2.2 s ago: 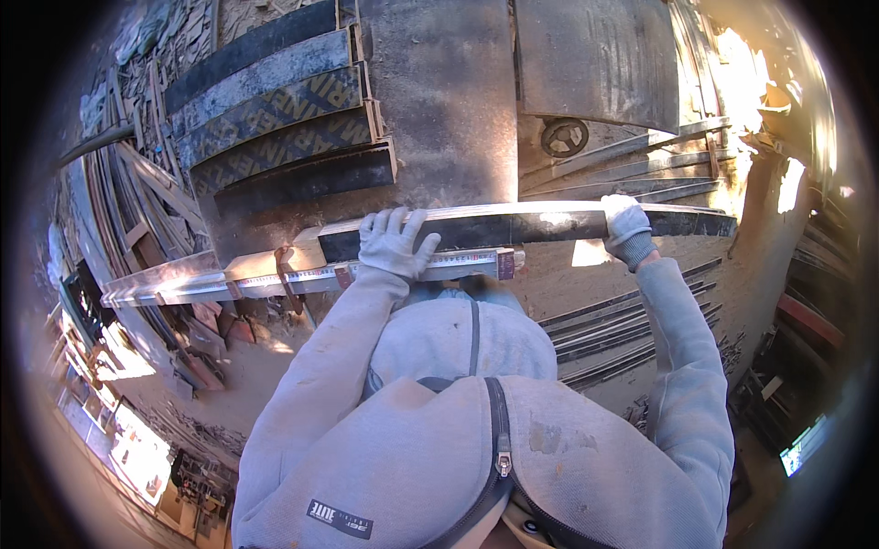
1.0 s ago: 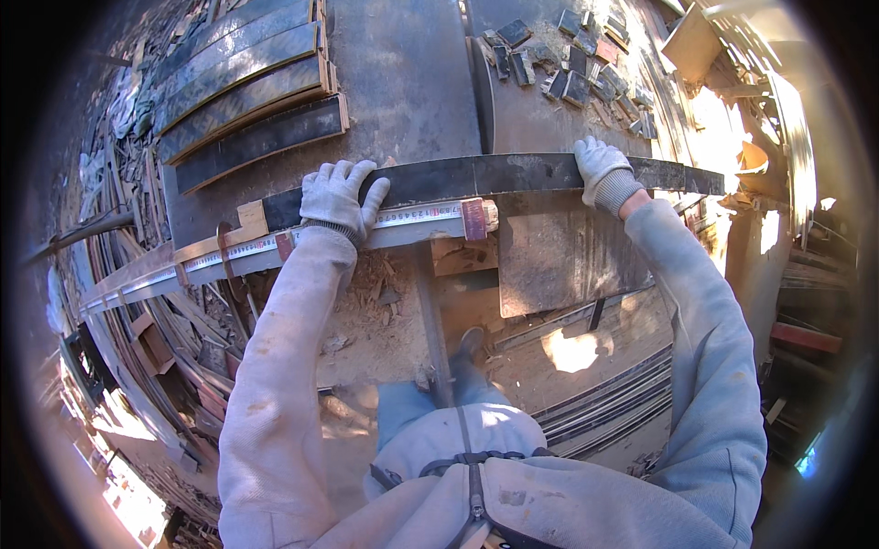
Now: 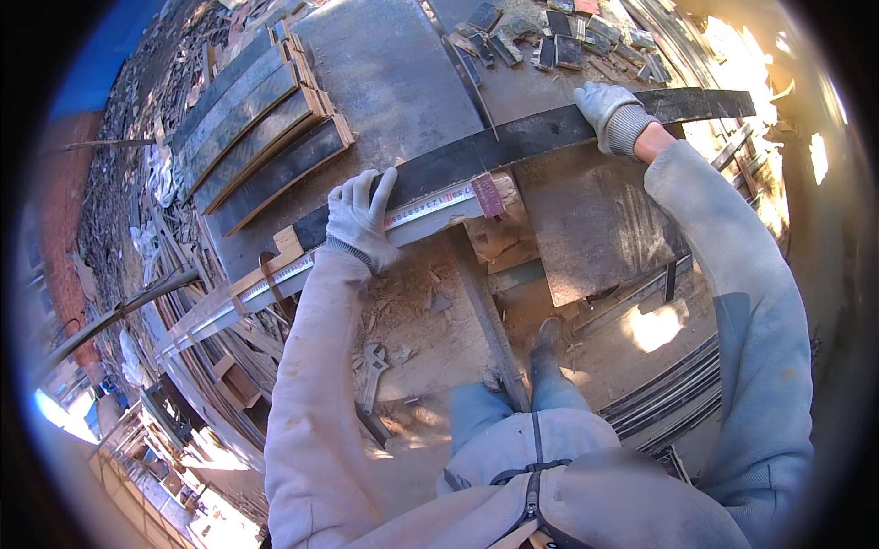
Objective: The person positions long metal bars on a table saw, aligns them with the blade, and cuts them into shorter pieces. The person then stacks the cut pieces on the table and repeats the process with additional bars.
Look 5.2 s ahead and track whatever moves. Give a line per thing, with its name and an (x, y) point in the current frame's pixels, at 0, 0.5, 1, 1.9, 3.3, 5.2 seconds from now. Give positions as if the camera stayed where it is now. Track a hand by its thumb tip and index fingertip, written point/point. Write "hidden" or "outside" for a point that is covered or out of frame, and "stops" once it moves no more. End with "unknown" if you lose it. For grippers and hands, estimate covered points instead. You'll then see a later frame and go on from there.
long bundle of black plywood strips: (515, 140) (631, 144) (678, 293) (707, 294) (547, 201) (528, 221)
cut bundle of black plywood strips: hidden (398, 177) (400, 193) (287, 233) (246, 185) (246, 185)
sliding saw table with ruler fence: (360, 121) (350, 117) (320, 146) (337, 196) (337, 196) (374, 131)
left hand: (400, 240)/(392, 168) (406, 232)/(391, 159) (426, 201)/(404, 166) (279, 230)/(301, 250) (410, 246)/(406, 218) (438, 227)/(418, 202)
right hand: (606, 132)/(586, 102) (610, 151)/(602, 126) (680, 341)/(700, 296) (712, 345)/(733, 285) (468, 244)/(436, 206) (620, 192)/(599, 161)

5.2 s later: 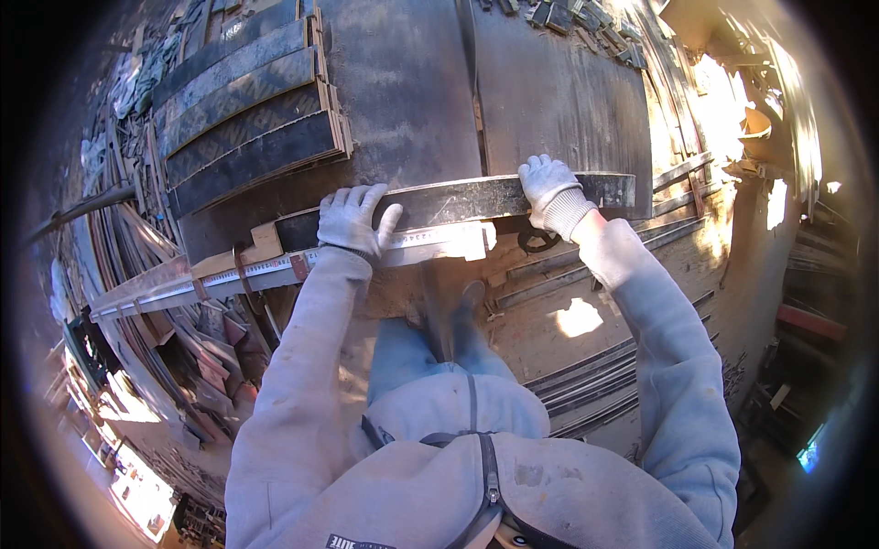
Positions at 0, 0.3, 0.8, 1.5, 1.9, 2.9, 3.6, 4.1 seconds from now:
long bundle of black plywood strips: (460, 200) (459, 179) (456, 169) (451, 162) (464, 169) (576, 168) stops
cut bundle of black plywood strips: hidden hidden hidden hidden hidden (394, 186) (425, 355) (385, 375)
sliding saw table with ruler fence: (357, 117) (357, 102) (351, 100) (350, 100) (356, 96) (359, 102) (350, 278) (358, 302)
left hand: (394, 208)/(381, 185) (386, 185)/(373, 169) (386, 181)/(371, 169) (381, 173)/(371, 166) (378, 171)/(370, 165) (384, 181)/(375, 175) (435, 386)/(426, 344) (382, 392)/(385, 375)
right hand: (537, 204)/(528, 177) (543, 182)/(535, 155) (537, 184)/(535, 155) (539, 175)/(537, 150) (419, 225)/(414, 193) (427, 244)/(428, 210) (496, 344)/(507, 324) (475, 377)/(484, 360)

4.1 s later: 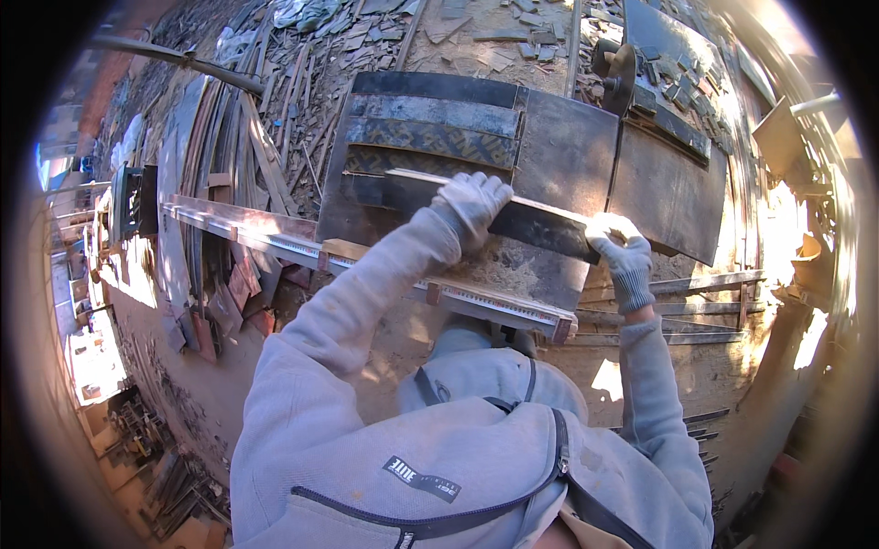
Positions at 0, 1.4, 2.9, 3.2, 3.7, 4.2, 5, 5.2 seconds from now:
cut bundle of black plywood strips: (391, 194) (391, 194) (427, 206) (431, 204) (430, 203) (433, 202) (438, 197) (438, 197)
cut bundle of black plywood strips: (494, 213) (434, 139) stops
left hand: (487, 222)/(505, 195) (422, 160)/(438, 126) (430, 180)/(404, 214) (431, 182)/(405, 212) (424, 181)/(402, 206) (407, 182)/(409, 207) (398, 165)/(406, 182) (397, 162)/(405, 177)
right hand: (589, 229)/(597, 224) (506, 149)/(518, 143) (483, 135)/(489, 85) (472, 133)/(464, 97) (448, 170)/(447, 145) (451, 190)/(439, 168) (516, 183)/(527, 173) (477, 210)/(503, 194)

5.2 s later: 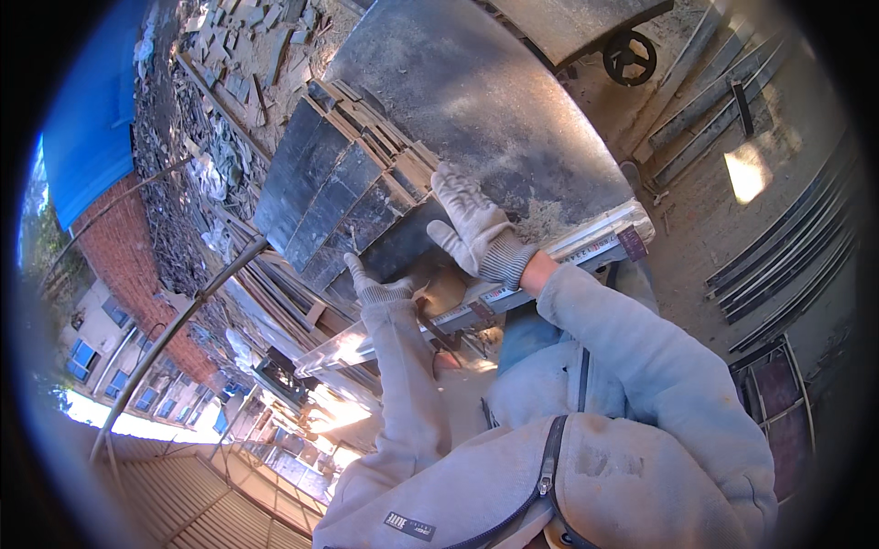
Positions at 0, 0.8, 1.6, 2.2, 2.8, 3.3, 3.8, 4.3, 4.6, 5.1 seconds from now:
left hand: (345, 250)/(372, 238) (337, 270)/(364, 252) (341, 267)/(362, 259) (335, 266)/(359, 263) (337, 276)/(360, 263) (332, 274)/(356, 268) (331, 271)/(373, 266) (331, 265)/(368, 260) (330, 261)/(364, 256) (333, 267)/(360, 263)
right hand: (429, 221)/(439, 167) (421, 239)/(425, 195) (431, 198)/(434, 173) (435, 211)/(427, 193) (435, 206)/(431, 177) (408, 186)/(409, 141) (399, 206)/(395, 148) (376, 210)/(351, 151) (367, 182)/(343, 138) (368, 170)/(363, 138)

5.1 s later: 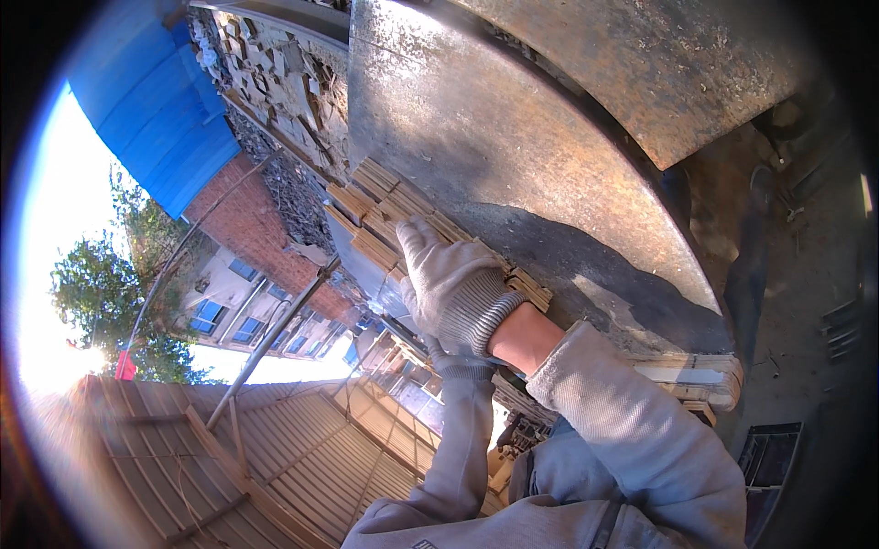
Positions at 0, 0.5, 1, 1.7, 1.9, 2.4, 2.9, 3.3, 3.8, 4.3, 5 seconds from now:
long bundle of black plywood strips: hidden hidden hidden hidden hidden hidden (617, 407) (569, 402) (555, 402) (563, 429) (645, 487)
left hand: (418, 329)/(452, 306) (417, 336)/(447, 309) (430, 327)/(446, 310) (426, 308)/(453, 280) (458, 325)/(482, 314) (550, 379)/(541, 330) (550, 377)/(621, 228) (552, 364)/(557, 306) (543, 360)/(542, 301) (522, 386)/(529, 322) (558, 436)/(611, 410)
right hand: (422, 277)/(416, 222) (416, 266)/(429, 207) (412, 220)/(412, 190) unknown

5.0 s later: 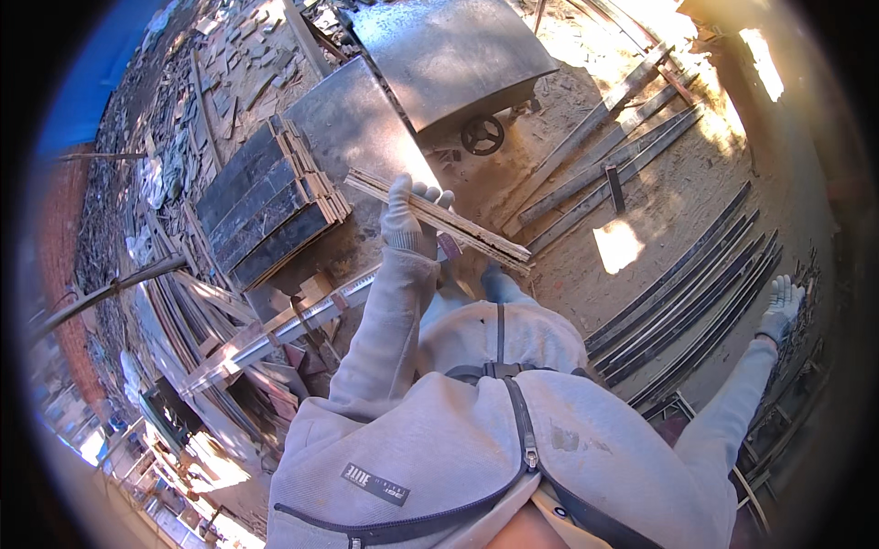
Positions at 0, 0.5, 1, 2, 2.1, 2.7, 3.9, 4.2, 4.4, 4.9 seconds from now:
long bundle of black plywood strips: (439, 218) (435, 221) (452, 211) (449, 203) (448, 203) (450, 195) (489, 209) (481, 199) (501, 206) (458, 236)
short stack of worn plywood pieces: hidden hidden hidden hidden hidden hidden (378, 208) (367, 231) stops
short white-stained plywood piece: hidden hidden hidden hidden hidden hidden hidden (458, 224) (463, 225) (443, 249)
left hand: (400, 176)/(414, 186) (379, 211)/(395, 216) (446, 270)/(405, 217) (430, 249)/(407, 203) (430, 250)/(408, 203) (428, 247)/(404, 196) (373, 214)/(359, 213) (425, 225)/(392, 197) (469, 241)/(473, 232) (446, 251)/(455, 212)
right hand: (744, 245)/(736, 245) (502, 225)/(490, 196) (497, 188)/(488, 179) (510, 184)/(488, 155) (511, 184)/(489, 155) (505, 178)/(483, 147) (503, 232)/(505, 200) (515, 207)/(484, 207) (537, 217)/(503, 212) (473, 237)/(454, 226)

